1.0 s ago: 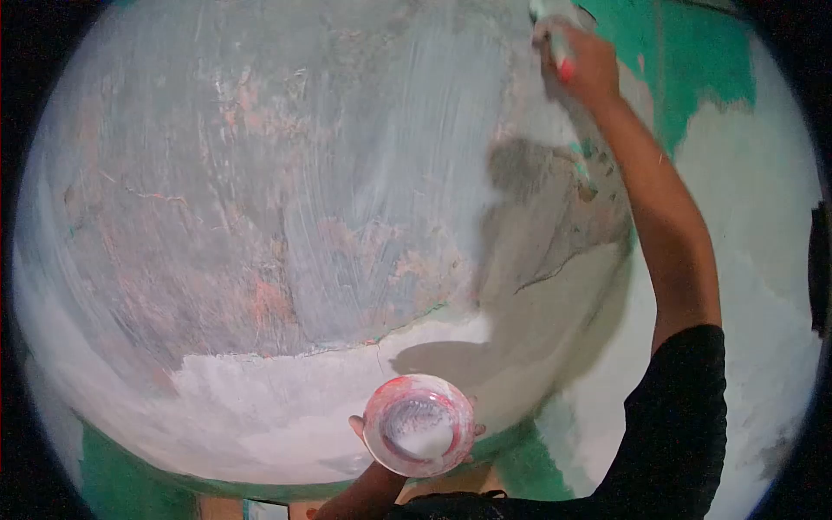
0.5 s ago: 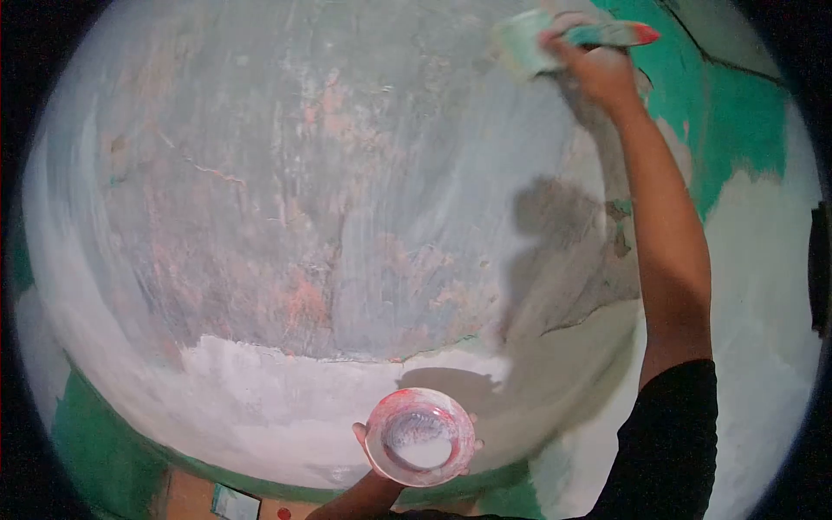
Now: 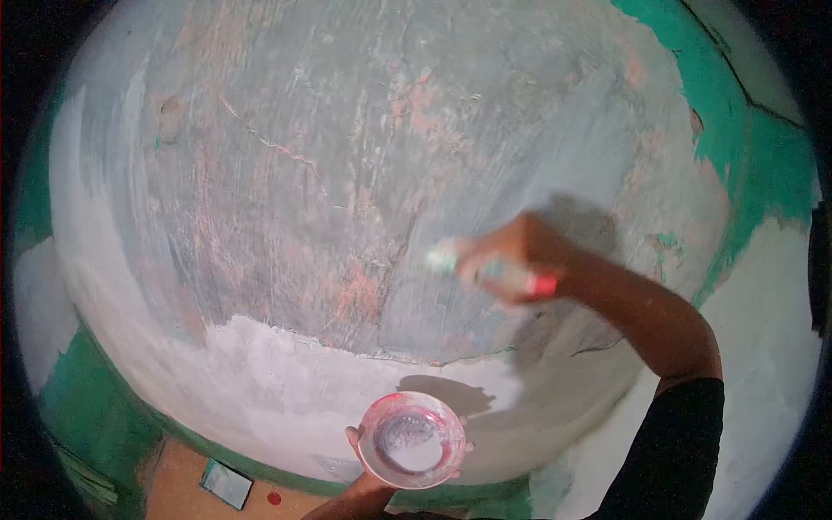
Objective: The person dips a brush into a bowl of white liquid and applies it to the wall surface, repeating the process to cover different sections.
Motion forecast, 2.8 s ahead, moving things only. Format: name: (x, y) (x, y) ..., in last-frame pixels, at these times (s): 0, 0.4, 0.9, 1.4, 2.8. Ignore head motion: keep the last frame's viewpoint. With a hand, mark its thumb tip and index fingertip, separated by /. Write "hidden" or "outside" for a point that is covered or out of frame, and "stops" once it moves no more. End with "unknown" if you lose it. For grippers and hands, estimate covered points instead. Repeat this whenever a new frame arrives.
paintbrush with green and red handle: (486, 269) (539, 114) (597, 55) (541, 229) (519, 420)
right hand: (488, 262)/(471, 259) (538, 144)/(532, 129) (565, 74)/(566, 62) (534, 226)/(524, 220) (520, 414)/(520, 410)

